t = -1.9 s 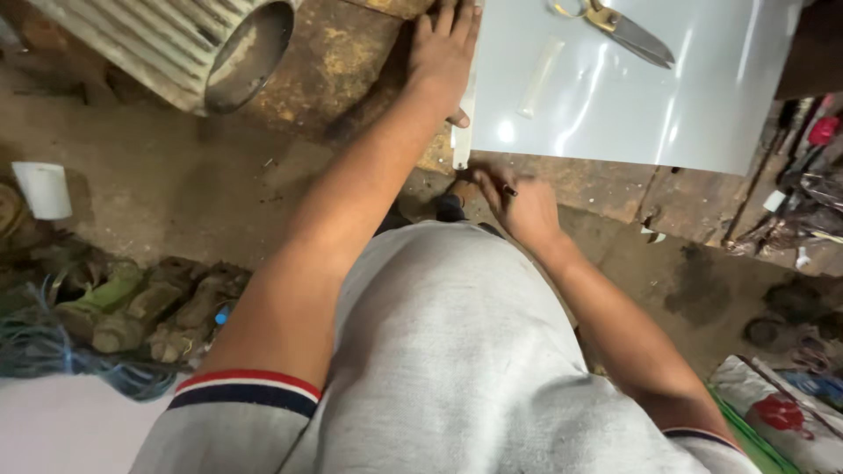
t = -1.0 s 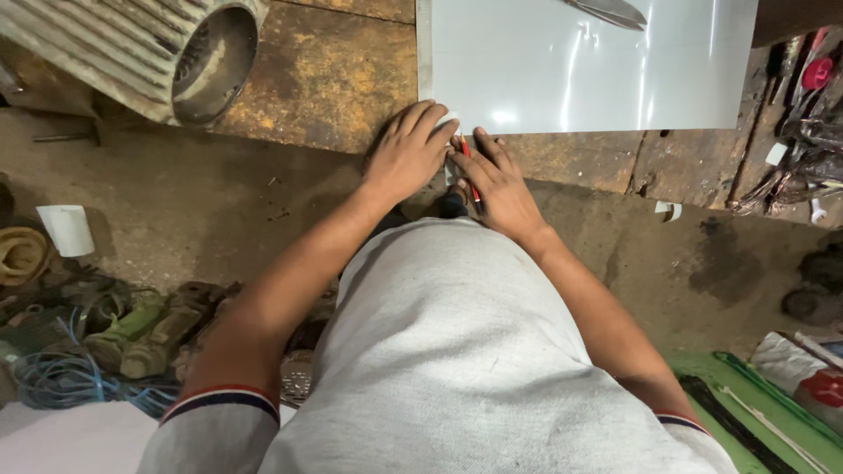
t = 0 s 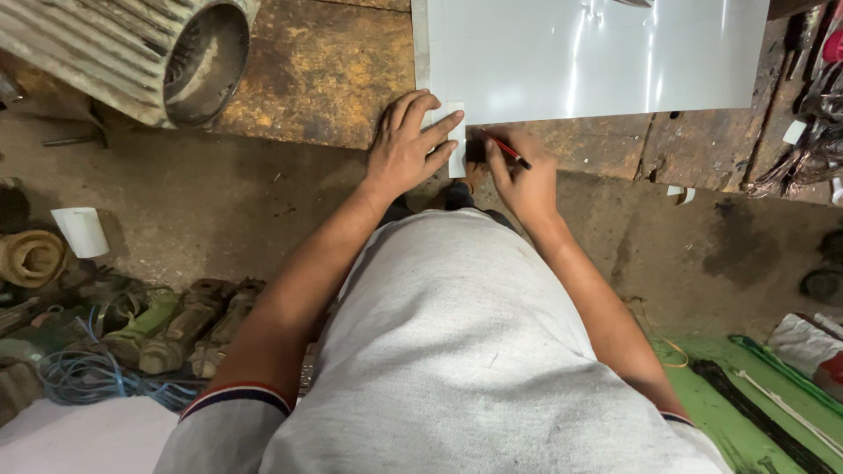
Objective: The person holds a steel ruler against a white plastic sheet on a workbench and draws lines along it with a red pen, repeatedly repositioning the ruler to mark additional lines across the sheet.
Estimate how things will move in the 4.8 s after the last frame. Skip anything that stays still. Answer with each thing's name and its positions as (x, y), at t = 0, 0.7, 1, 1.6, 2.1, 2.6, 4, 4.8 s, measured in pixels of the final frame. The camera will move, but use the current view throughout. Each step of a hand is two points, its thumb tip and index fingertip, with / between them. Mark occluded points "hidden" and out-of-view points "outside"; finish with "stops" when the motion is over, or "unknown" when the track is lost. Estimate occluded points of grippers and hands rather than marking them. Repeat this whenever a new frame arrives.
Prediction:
steel ruler: (420, 47) (420, 47) (420, 47) (420, 47) (420, 47) (420, 47) (452, 44) (451, 46)
red pen: (507, 150) (499, 149) (497, 109) (506, 117) (506, 114) outside (499, 111) (499, 106)
small white plastic strip: (456, 141) (451, 155) (448, 115) (453, 15) (453, 11) (452, 12) (551, 36) (551, 36)
left hand: (454, 145)/(459, 116) (448, 162)/(454, 131) (447, 115)/(449, 84) (449, 13)/outside (448, 11)/outside (448, 17)/outside (442, 64)/outside (442, 56)/outside
right hand: (491, 143)/(490, 132) (475, 142)/(476, 137) (483, 102)/(481, 91) (493, 112)/(489, 98) (491, 107)/(489, 94) outside (457, 147)/(486, 103) (457, 143)/(485, 100)

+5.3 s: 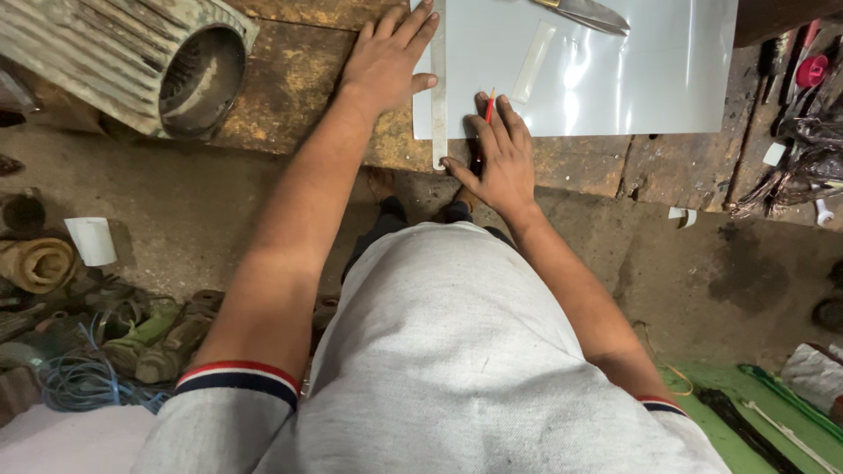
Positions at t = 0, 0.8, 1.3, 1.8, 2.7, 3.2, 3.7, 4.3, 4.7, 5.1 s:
steel ruler: (439, 67) (440, 71) (440, 72) (440, 71) (442, 74) (441, 81) (438, 82) (407, 71) (398, 74) (398, 74)
red pen: (487, 121) (487, 120) (488, 119) (488, 119) (487, 98) (471, 165) (473, 27) (530, 81) (475, 157) (511, 162)
small white plastic strip: (533, 62) (533, 62) (533, 62) (533, 62) (533, 62) (533, 62) (528, 66) (522, 71) (452, 149) (450, 150)
left hand: (435, 78)/(433, 11) (432, 114)/(431, 12) (432, 120)/(431, 13) (433, 123)/(431, 13) (437, 120)/(434, 15) (437, 126)/(436, 26) (436, 124)/(436, 29) (396, 104)/(394, 33) (448, 153)/(452, 118) (449, 158)/(452, 125)
right hand: (447, 161)/(475, 118) (446, 161)/(474, 120) (444, 162)/(474, 119) (443, 162)/(475, 117) (476, 87)/(477, 77) (456, 155)/(454, 131) (452, 15)/(460, 27) (522, 109)/(514, 84) (468, 176)/(461, 159) (499, 160)/(495, 138)

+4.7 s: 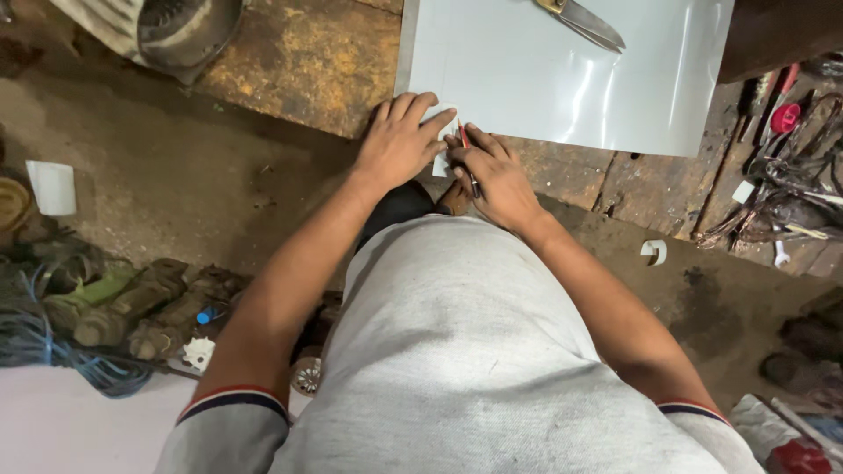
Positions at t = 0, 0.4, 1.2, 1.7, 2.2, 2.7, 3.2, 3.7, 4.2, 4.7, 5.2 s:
steel ruler: (404, 55) (404, 55) (404, 55) (404, 55) (404, 55) (404, 55) (404, 55) (404, 55) (425, 51) (450, 39) (456, 51)
red pen: (468, 154) (501, 162) (484, 151) (501, 126) (502, 127) (501, 113) (500, 9) (489, 6) (505, 117) (506, 105) (507, 104)
small white plastic strip: (445, 142) (443, 143) (444, 148) (460, 39) (463, 8) (463, 2) (461, 4) (466, 6) (532, 65) stops
left hand: (442, 147)/(450, 113) (441, 152)/(450, 119) (441, 159)/(452, 121) (463, 43)/(471, 2) (463, 12)/outside (464, 15)/outside (463, 20)/outside (459, 16)/outside (440, 84)/(450, 29) (459, 66)/outside (448, 94)/outside
right hand: (457, 172)/(453, 154) (490, 158)/(489, 136) (470, 135)/(468, 128) (495, 120)/(492, 108) (495, 124)/(492, 112) (496, 104)/(493, 96) (494, 2)/outside (483, 32)/outside (474, 137)/(496, 106) (445, 156)/(496, 101) (452, 153)/(494, 102)

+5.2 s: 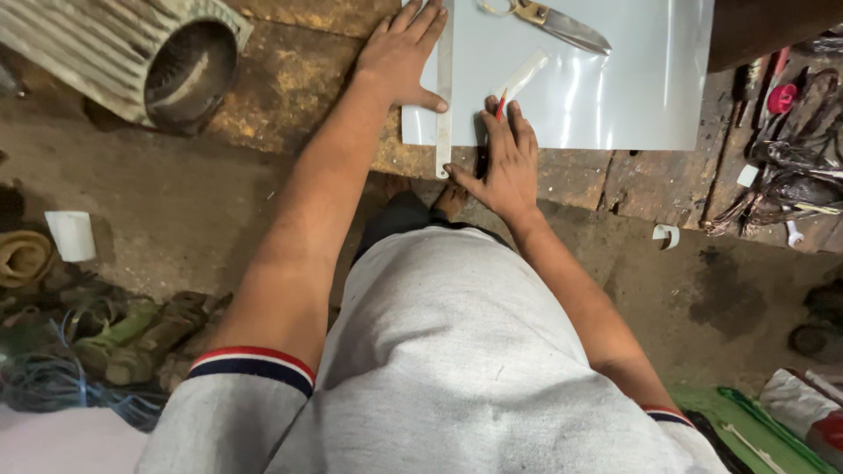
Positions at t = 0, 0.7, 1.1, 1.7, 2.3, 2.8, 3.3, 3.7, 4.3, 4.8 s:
steel ruler: (445, 74) (444, 76) (443, 77) (445, 79) (444, 83) (441, 82) (442, 76) (413, 84) stops
red pen: (499, 116) (497, 115) (497, 112) (492, 97) (478, 129) (476, 49) (524, 97) (474, 171) (512, 175) (494, 164)
small white plastic strip: (522, 79) (522, 79) (522, 79) (522, 79) (522, 79) (517, 82) (513, 85) (454, 164) stops
left hand: (441, 111)/(443, 6) (443, 110)/(443, 2) (439, 117)/(441, 6) (438, 118)/(442, 5) (441, 126)/(441, 19) (441, 126)/(445, 22) (438, 117)/(443, 6) (444, 131)/(448, 114) (455, 166)/(457, 136) (456, 168)/(458, 136)
right hand: (451, 168)/(487, 115) (450, 166)/(485, 113) (449, 166)/(483, 113) (484, 87)/(475, 90) (464, 122)/(462, 106) (465, 46)/(465, 33) (522, 118)/(517, 84) (476, 190)/(459, 171) (500, 172)/(501, 149) (484, 160)/(483, 141)

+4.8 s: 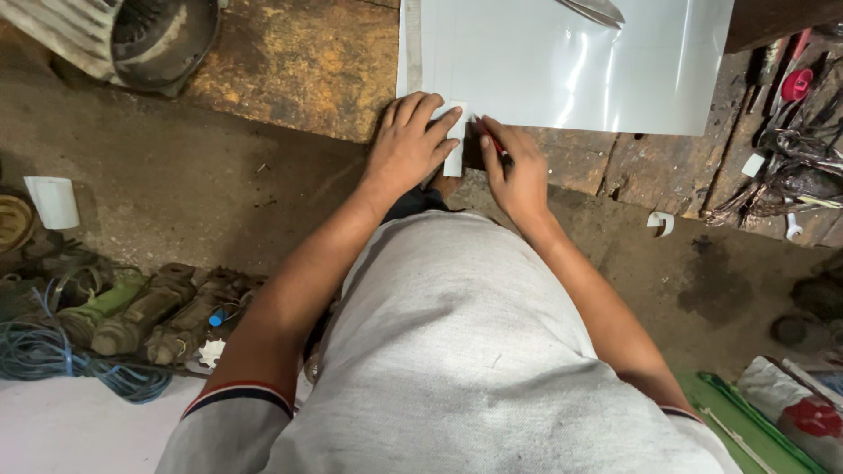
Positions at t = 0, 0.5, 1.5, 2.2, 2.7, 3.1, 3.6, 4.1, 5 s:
steel ruler: (412, 53) (412, 53) (412, 53) (412, 53) (411, 52) (450, 52) (464, 45) (463, 48) (464, 52)
red pen: (495, 141) (495, 135) (507, 126) outside (502, 51) (506, 113) (502, 103) stops
small white plastic strip: (454, 140) (456, 140) (467, 5) (465, 3) (493, 27) (523, 69) stops
large white plastic sheet: (562, 53) (562, 53) (562, 53) (562, 53) (562, 53) (564, 31) (568, 45) stops
brass-handled scissors: (574, 4) (574, 4) (574, 4) outside stops
left hand: (455, 145)/(459, 110) (451, 146)/(457, 111) outside (465, 4)/outside (432, 13)/outside (456, 60)/(461, 2) (449, 81)/outside (443, 92)/outside (448, 93)/outside
right hand: (485, 137)/(485, 116) (479, 127)/(479, 118) (496, 121)/(498, 100) outside (494, 78)/(493, 34) (472, 138)/(498, 94) (454, 146)/(492, 97) stops

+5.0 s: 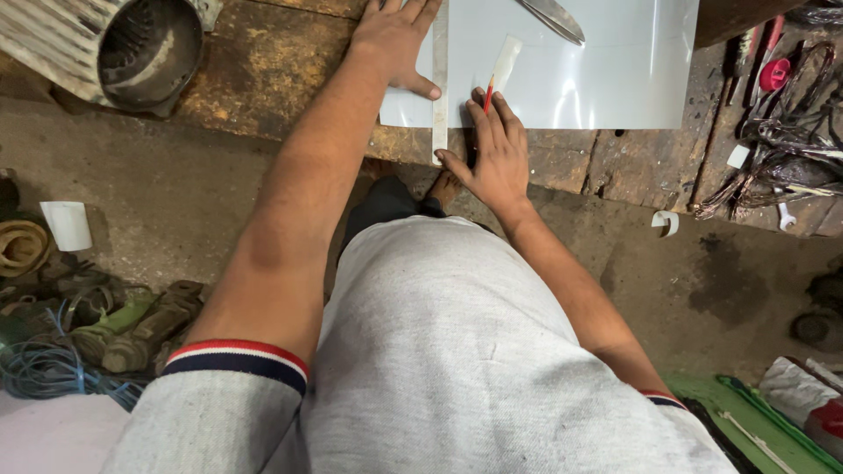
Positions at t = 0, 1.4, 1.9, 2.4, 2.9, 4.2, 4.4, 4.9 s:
steel ruler: (440, 61) hidden hidden (446, 67) (405, 22) (378, 77) stops
red pen: (486, 107) (487, 110) (482, 118) (476, 25) (511, 110) (490, 161) (479, 157) (469, 155)
small white plastic strip: (502, 70) (502, 70) (502, 70) (502, 70) (485, 129) (441, 160) stops
large white plastic sheet: (537, 53) (537, 53) (537, 53) (537, 53) (534, 42) (510, 69) stops
right hand: (440, 154)/(475, 103) (479, 103)/(472, 100) (469, 114)/(467, 101) (457, 13)/(461, 10) (499, 136)/(499, 109) (483, 157)/(481, 143) (469, 154)/(470, 140) (458, 150)/(456, 138)

